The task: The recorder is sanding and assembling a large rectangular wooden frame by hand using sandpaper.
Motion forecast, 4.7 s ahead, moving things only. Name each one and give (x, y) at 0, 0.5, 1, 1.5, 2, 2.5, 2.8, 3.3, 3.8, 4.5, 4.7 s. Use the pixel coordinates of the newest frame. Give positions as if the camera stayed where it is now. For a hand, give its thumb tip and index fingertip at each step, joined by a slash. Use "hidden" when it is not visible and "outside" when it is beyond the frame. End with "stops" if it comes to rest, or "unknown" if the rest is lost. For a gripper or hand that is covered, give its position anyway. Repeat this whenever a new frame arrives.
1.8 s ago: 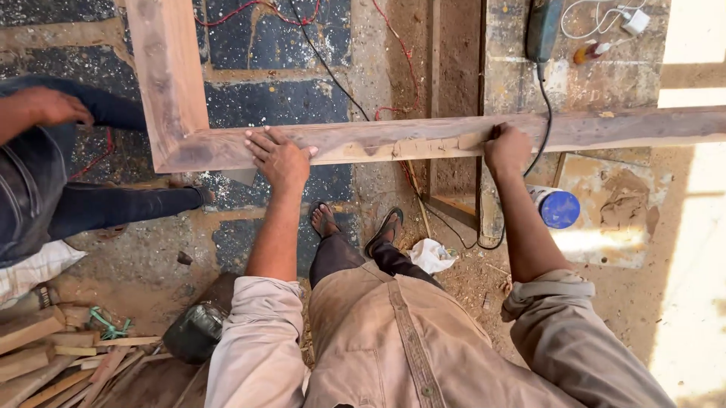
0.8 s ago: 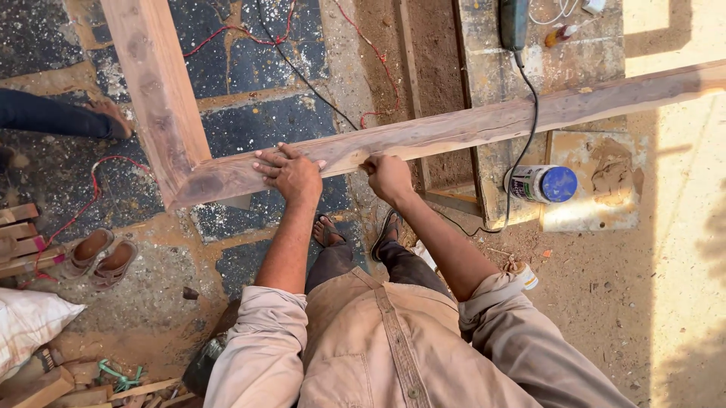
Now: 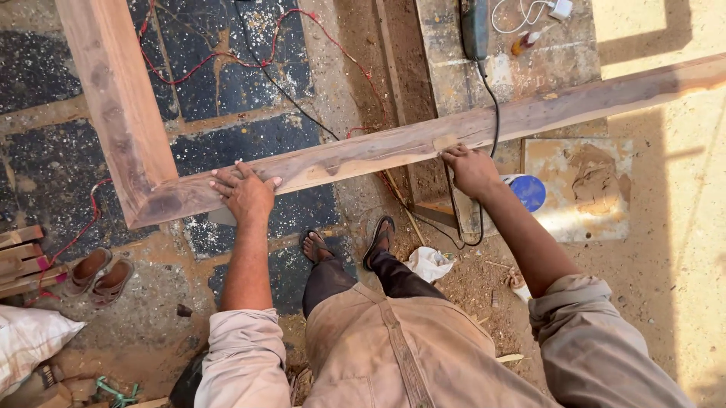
small folded piece of sandpaper: (449, 151) (461, 140) (466, 138) (568, 230) (527, 165) (483, 129) (479, 131) (499, 124) (510, 126) (528, 114) (485, 118)
black power tool cord: (495, 142) (495, 142) (495, 142) (510, 149) (411, 123) (380, 119) (383, 122) (379, 119) (373, 124) (305, 138) (293, 137)
left hand: (281, 180)/(236, 160) (281, 177)/(237, 157) (281, 170)/(252, 156) (509, 163)/(493, 142) (409, 128)/(403, 135) (374, 128)/(369, 117) (372, 131)/(370, 119) (372, 132)/(370, 120) (363, 131)/(361, 120) (302, 143)/(283, 135) (296, 145)/(279, 134)
right hand: (458, 163)/(444, 144) (474, 152)/(451, 136) (478, 160)/(459, 143) (574, 242)/(576, 228) (533, 175)/(530, 160) (491, 151)/(479, 127) (493, 143)/(475, 123) (515, 143)/(497, 122) (523, 146)/(502, 130) (525, 113)/(526, 113) (485, 123)/(484, 122)

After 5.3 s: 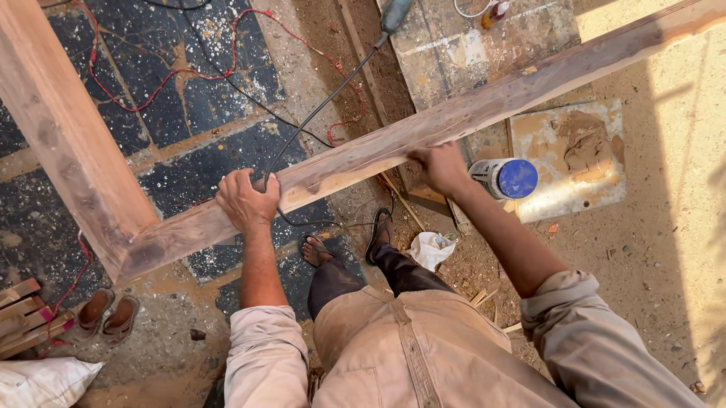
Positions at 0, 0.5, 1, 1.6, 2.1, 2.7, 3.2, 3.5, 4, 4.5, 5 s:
small folded piece of sandpaper: (414, 158) (439, 143) (455, 136) (490, 122) (456, 135) (426, 150) (454, 144) (471, 131) (489, 126) (466, 138) (487, 126)
left hand: (273, 179)/(252, 173) (274, 181)/(253, 178) (273, 187)/(254, 185) (273, 185)/(255, 185) (270, 187)/(258, 191) (267, 183)/(253, 184) (270, 182)/(258, 186) (270, 186)/(258, 190) stops
right hand: (420, 163)/(408, 153) (457, 159)/(436, 137) (478, 157)/(453, 135) (504, 135)/(490, 120) (458, 138)/(455, 133) (429, 156)/(420, 144) (460, 174)/(454, 148) (477, 144)/(467, 130) (494, 130)/(485, 122) (477, 168)/(463, 135) (496, 136)/(484, 122)

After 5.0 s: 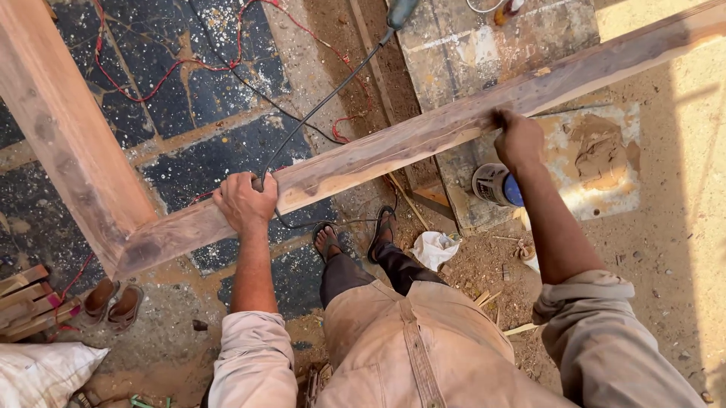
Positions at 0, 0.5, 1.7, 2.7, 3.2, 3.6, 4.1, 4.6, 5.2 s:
small folded piece of sandpaper: (497, 118) (445, 142) (483, 138) (467, 144) (465, 144) (513, 127) (466, 150) (483, 131) (449, 179)
black power tool cord: (262, 177) (262, 178) (264, 189) (260, 187) (259, 188) (259, 187) (259, 192) (249, 199) (249, 194)
left hand: (267, 177)/(254, 182) (268, 176)/(256, 182) (269, 180)/(256, 186) (269, 179)/(255, 185) (271, 180)/(257, 185) (270, 180)/(257, 186) (270, 180)/(256, 187) (265, 185)/(251, 188) (277, 159)/(263, 149)
right hand: (507, 128)/(495, 114) (452, 159)/(442, 141) (494, 154)/(480, 133) (489, 170)/(463, 148) (485, 170)/(456, 148) (516, 131)/(502, 122) (480, 168)/(460, 148) (491, 147)/(478, 134) (462, 183)/(455, 175)

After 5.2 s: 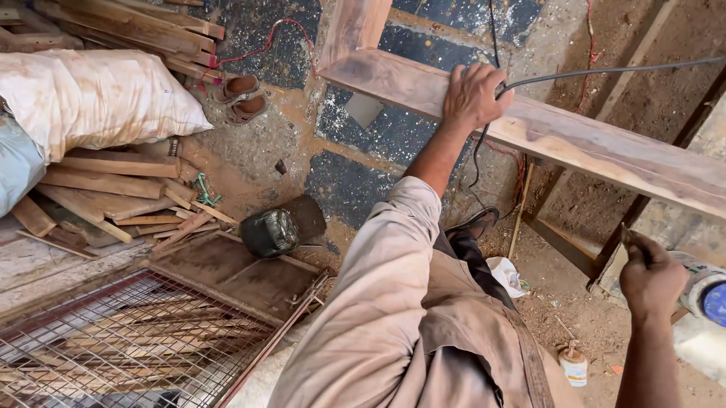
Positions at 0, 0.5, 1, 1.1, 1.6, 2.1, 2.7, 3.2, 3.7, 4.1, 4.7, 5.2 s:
small folded piece of sandpaper: (626, 236) (562, 178) (392, 93) (396, 93) (406, 100) (402, 102) (419, 91) (495, 138) (488, 135) (524, 145) (493, 127) (522, 154)
black power tool cord: (503, 88) (521, 179) (531, 179) stops
left hand: (510, 92)/(503, 74) (518, 217)/(524, 211) (325, 293)/(321, 289) (337, 313)/(336, 315) (372, 304)/(372, 304) (373, 305)/(373, 306) (370, 307)/(371, 308) (364, 291)/(364, 292) (359, 294)/(359, 295) (354, 286)/(356, 293) (353, 287)/(352, 297) (356, 293)/(358, 294)
right hand: (637, 249)/(636, 237) (566, 195)/(566, 171) (410, 110)/(382, 96) (422, 112)/(392, 97) (419, 115)/(395, 103) (415, 112)/(407, 111) (431, 107)/(419, 106) (501, 161)/(497, 127) (502, 156)/(487, 131) (529, 169)/(520, 141) (515, 141)/(481, 124) (533, 165)/(519, 152)

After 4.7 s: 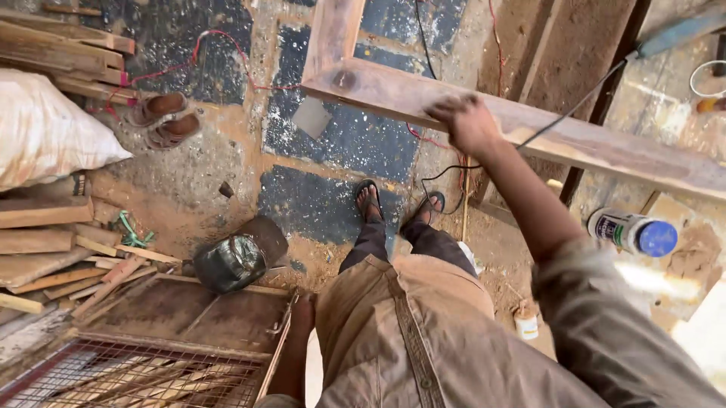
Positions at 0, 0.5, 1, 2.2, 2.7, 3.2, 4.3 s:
small folded piece of sandpaper: (437, 111) (463, 134) (441, 121) (478, 132) (475, 149) (495, 142) (441, 113)
right hand: (457, 122)/(426, 109) (475, 144)/(460, 133) (460, 138)/(432, 119) (492, 152)/(476, 127) (484, 176)/(470, 151) (515, 158)/(488, 144) (462, 126)/(435, 118)

